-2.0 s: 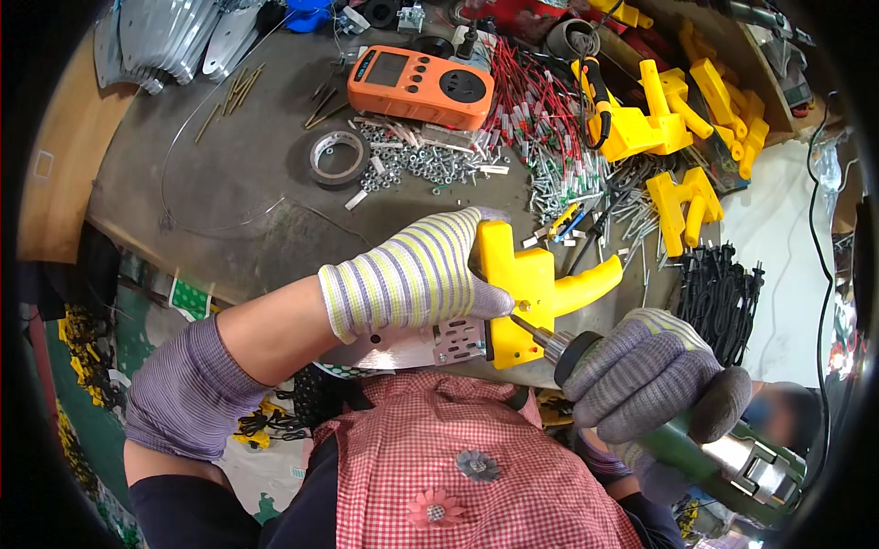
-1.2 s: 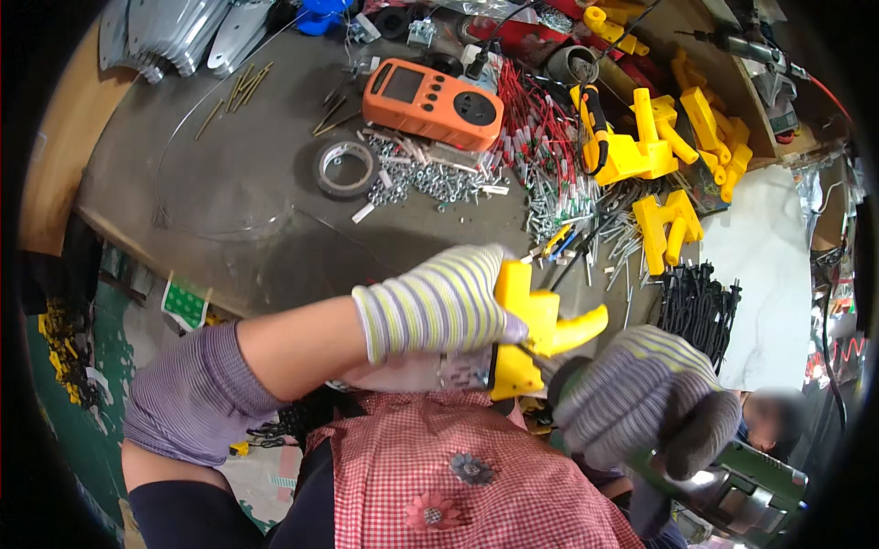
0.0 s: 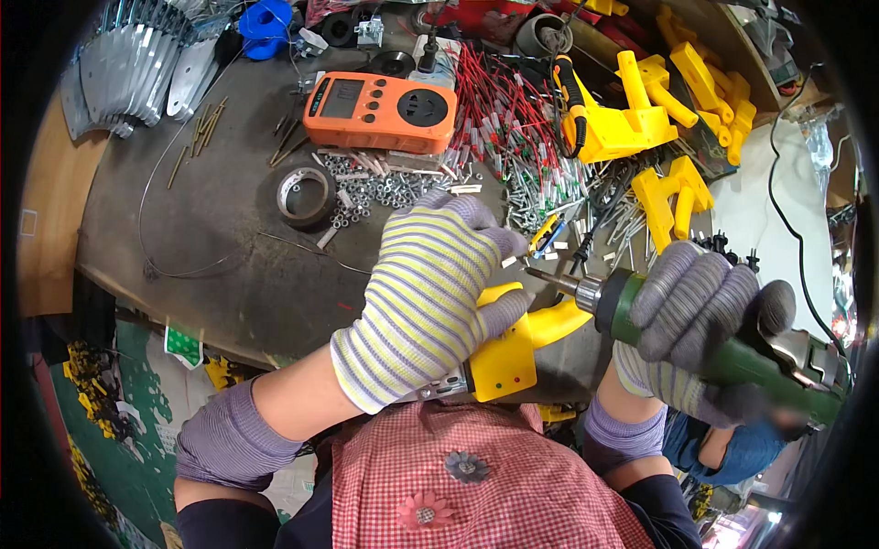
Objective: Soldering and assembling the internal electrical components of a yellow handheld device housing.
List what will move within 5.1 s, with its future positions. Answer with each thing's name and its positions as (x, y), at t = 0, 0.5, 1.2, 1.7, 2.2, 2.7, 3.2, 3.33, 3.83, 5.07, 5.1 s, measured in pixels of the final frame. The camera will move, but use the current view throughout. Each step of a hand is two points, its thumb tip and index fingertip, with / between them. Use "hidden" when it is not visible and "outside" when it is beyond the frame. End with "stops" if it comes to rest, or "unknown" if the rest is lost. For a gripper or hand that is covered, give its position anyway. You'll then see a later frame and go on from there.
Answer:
yellow housing half with metal blade: (503, 350) (503, 348) (487, 331) (486, 328) (472, 336) (433, 331) (475, 347) (475, 347) (484, 325) (486, 341) (486, 341)
green electric screwdriver: (707, 340) (702, 381) (692, 410) (782, 377) (706, 267) (697, 275) stops
black power cord: (602, 209) (602, 209) (602, 209) (602, 209) (602, 209) (602, 209) (591, 243) (609, 289) (584, 329) (577, 324) (577, 325)
left hand: (509, 294)/(511, 250) (493, 309)/(503, 286) (446, 400)/(429, 299) (446, 396)/(431, 295) (406, 375)/(410, 302) (370, 367)/(391, 319) (492, 302)/(526, 255) (490, 328)/(515, 300) (467, 365)/(485, 340) (459, 361)/(475, 346) (459, 360)/(476, 345)
right hand: (748, 421)/(789, 279) (699, 490)/(768, 377) (679, 456)/(666, 319) (674, 388)/(629, 273) (694, 237)/(712, 221) (604, 251)/(605, 224) (602, 252)/(610, 230) (606, 297)/(614, 271) (582, 333)/(589, 319) (528, 326)/(517, 311) (528, 324)/(518, 308)

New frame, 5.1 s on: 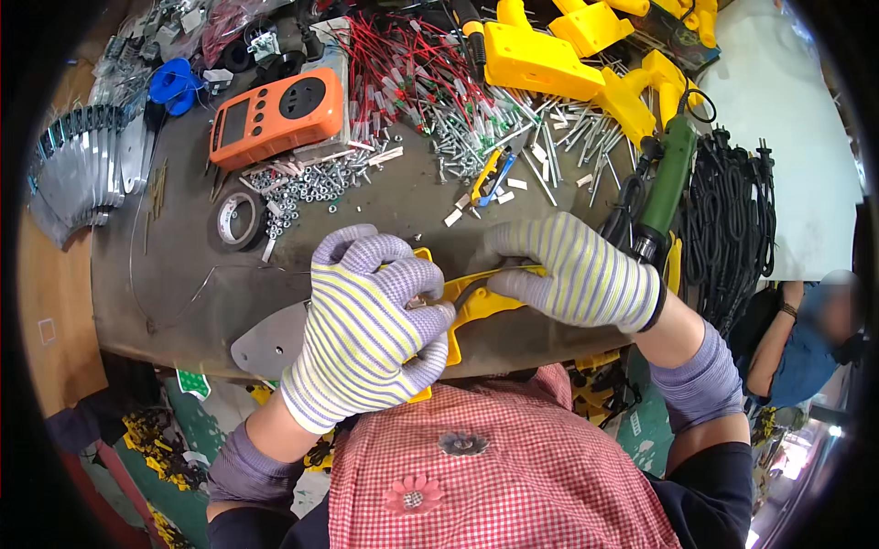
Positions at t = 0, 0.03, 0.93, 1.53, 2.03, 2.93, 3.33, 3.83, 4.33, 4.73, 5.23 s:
yellow housing half with metal blade: (445, 313) (445, 313) (395, 328) (389, 346) (401, 282) (419, 301) (419, 300) (422, 296) (405, 336) (404, 324) (404, 326)
yellow housing cover half: (625, 104) (625, 104) (625, 104) (625, 104) (625, 104) (657, 82) (746, 224) (552, 360) (435, 319) (423, 313) (423, 321)
black power cord: (549, 272) (550, 272) (622, 236) stops
left hand: (425, 339)/(436, 320) (426, 338)/(438, 320) (427, 357)/(415, 325) (435, 360)/(420, 336) (434, 368)/(427, 331) (422, 354)/(431, 326) (430, 357)/(432, 319) (433, 359)/(431, 320) (457, 404)/(443, 287) (436, 393)/(431, 283) (443, 395)/(427, 286)
right hand: (494, 285)/(483, 270) (494, 283)/(482, 267) (394, 298)/(372, 271) (410, 334)/(397, 309) (431, 341)/(430, 315) (687, 82)/(675, 44) (717, 260)/(681, 155) (502, 342)/(513, 257) (475, 287)/(466, 253) (493, 298)/(491, 246) (473, 222)/(483, 216)

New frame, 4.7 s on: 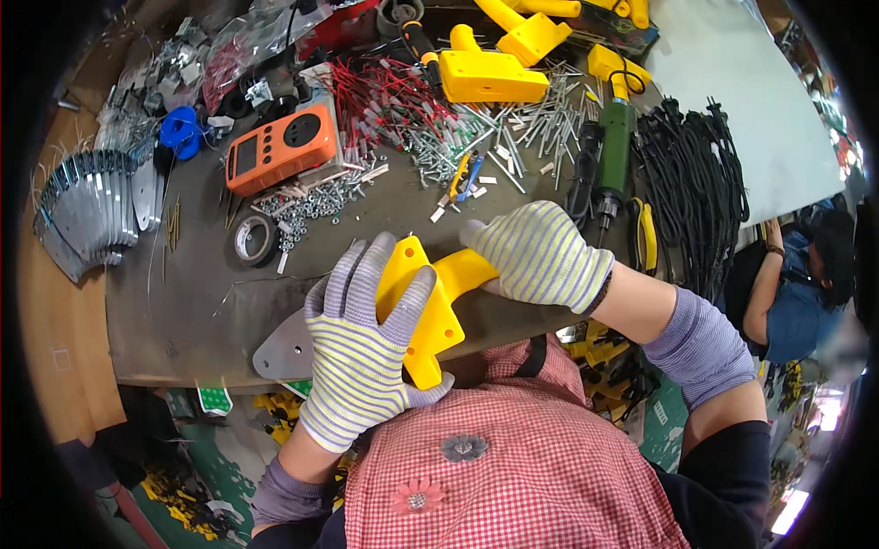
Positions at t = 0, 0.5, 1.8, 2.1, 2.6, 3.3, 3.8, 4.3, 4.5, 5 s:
yellow housing half with metal blade: (407, 316) (408, 316) (382, 303) stops
yellow housing cover half: (423, 305) (423, 309) (407, 293) stops
long silver screw: hidden hidden hidden (442, 179) (416, 221) (420, 231) (424, 239) stops
long silver screw: hidden hidden hidden (457, 200) (459, 296) (448, 311) (450, 298) stops
left hand: (445, 380)/(424, 272) (452, 379)/(421, 272) (345, 233)/(332, 174) (414, 225)/(409, 186) (401, 214)/(419, 210) (432, 247)/(441, 238) (416, 184)/(416, 158) (408, 183)/(419, 163) (399, 182)/(406, 167) (346, 275)/(350, 243)
right hand: (484, 287)/(474, 240) (454, 219)/(464, 215) (519, 150)/(526, 122) (484, 208)/(480, 169) (502, 315)/(492, 296) (475, 348)/(474, 328) (483, 199)/(472, 186) (451, 205)/(433, 195) (454, 210)/(434, 194) (420, 251)/(392, 229)

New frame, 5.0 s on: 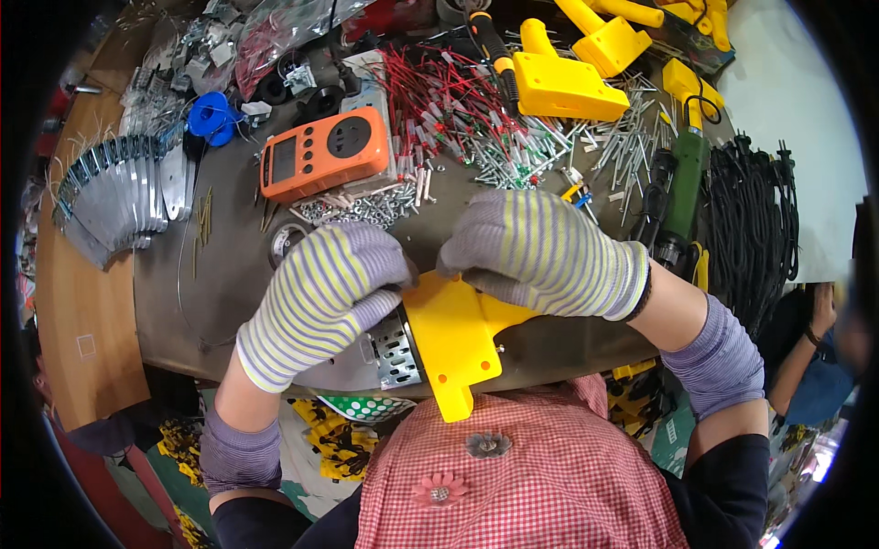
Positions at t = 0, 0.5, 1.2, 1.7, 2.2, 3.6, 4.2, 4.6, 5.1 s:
yellow housing half with metal blade: (426, 340) (426, 340) (426, 340) (426, 340) (426, 340) (426, 340) (474, 348) (444, 326) (442, 318)
green electric screwdriver: (683, 195) (683, 195) (683, 195) (683, 195) (683, 195) (683, 195) (683, 195) (715, 201) (753, 350)
yellow housing cover half: (453, 332) (453, 332) (453, 332) (453, 332) (453, 332) (453, 332) (489, 349) (469, 323) (459, 313)
left hand: (391, 299)/(397, 270) (398, 234)/(406, 219) (395, 315)/(388, 304) (433, 417)/(459, 402) (439, 427)/(455, 402) (477, 243)/(481, 220) (528, 317)/(553, 290) (545, 322)/(543, 273) (549, 321)/(539, 284)
right hand: (473, 284)/(445, 263) (474, 299)/(452, 284) (482, 225)/(467, 214) (499, 370)/(475, 363) (433, 192)/(418, 168) (571, 239)/(564, 202) (657, 232)/(686, 193) (730, 202)/(717, 171) (721, 379)/(702, 255)

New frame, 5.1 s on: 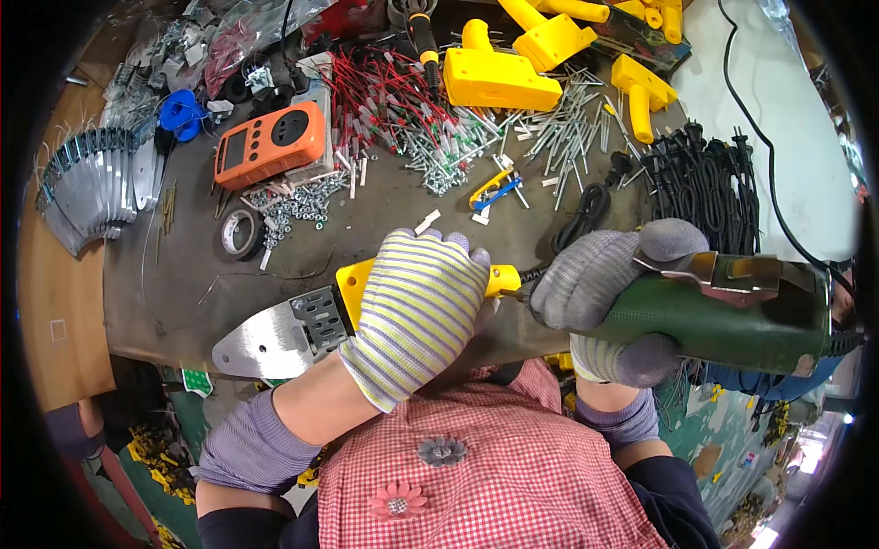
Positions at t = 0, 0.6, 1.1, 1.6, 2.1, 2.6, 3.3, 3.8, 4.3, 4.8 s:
yellow housing half with metal blade: (378, 302) (377, 299) (375, 298) (377, 303) (377, 319) (378, 325) (397, 331) (419, 352) (431, 343) (428, 346)
green electric screwdriver: (694, 313) (643, 406) (664, 326) (594, 377) outside outside outside outside outside (275, 545)
yellow housing cover half: (391, 295) (383, 292) (381, 289) (385, 291) (400, 310) (399, 314) (413, 316) (422, 347) (432, 338) (429, 339)
left hand: (484, 306)/(472, 269) (476, 301)/(473, 267) (488, 302)/(475, 265) (492, 301)/(482, 258) (392, 298)/(369, 255) (401, 301)/(373, 248) (420, 304)/(394, 249) (428, 330)/(416, 268) (436, 325)/(433, 264) (440, 331)/(433, 274)
right hand: (655, 346)/(627, 219) (593, 426)/(615, 309) (645, 357)/(615, 271) (623, 399)/(622, 198) outside/(588, 462) (498, 510)/(484, 447) (468, 508)/(462, 481) (473, 528)/(442, 512) (479, 529)/(420, 469) (498, 523)/(470, 455)

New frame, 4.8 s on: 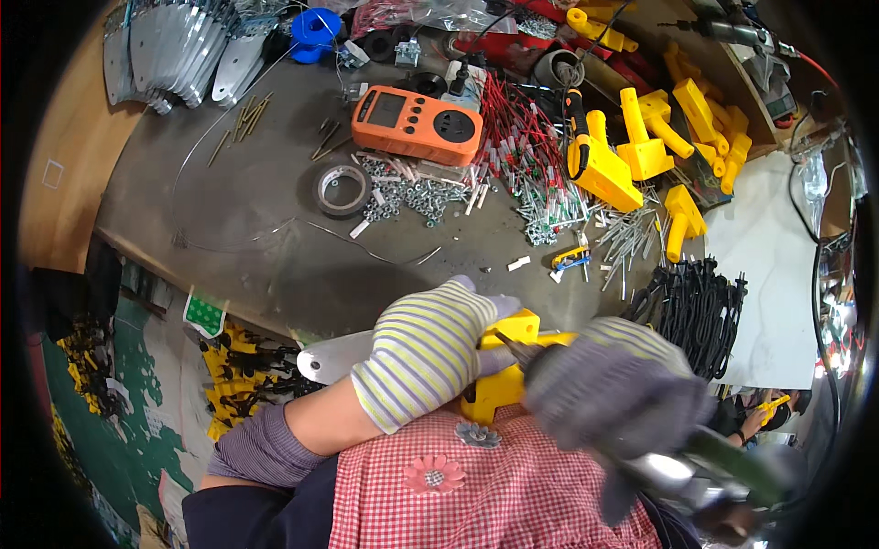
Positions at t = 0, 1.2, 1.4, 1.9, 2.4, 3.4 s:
yellow housing half with metal blade: (500, 365) (483, 353) (484, 350) (480, 354) (477, 347) (473, 348)
green electric screwdriver: (673, 453) (651, 335) (646, 337) (633, 332) (625, 331) (623, 333)
left hand: (508, 356)/(515, 307) (495, 358)/(492, 296) (494, 358)/(491, 295) (494, 357)/(490, 296) (471, 304)/(465, 262) (426, 325)/(432, 319)
right hand: (602, 495)/(612, 438) (726, 342)/(708, 314) (715, 337)/(698, 314) (700, 327)/(680, 307) stops

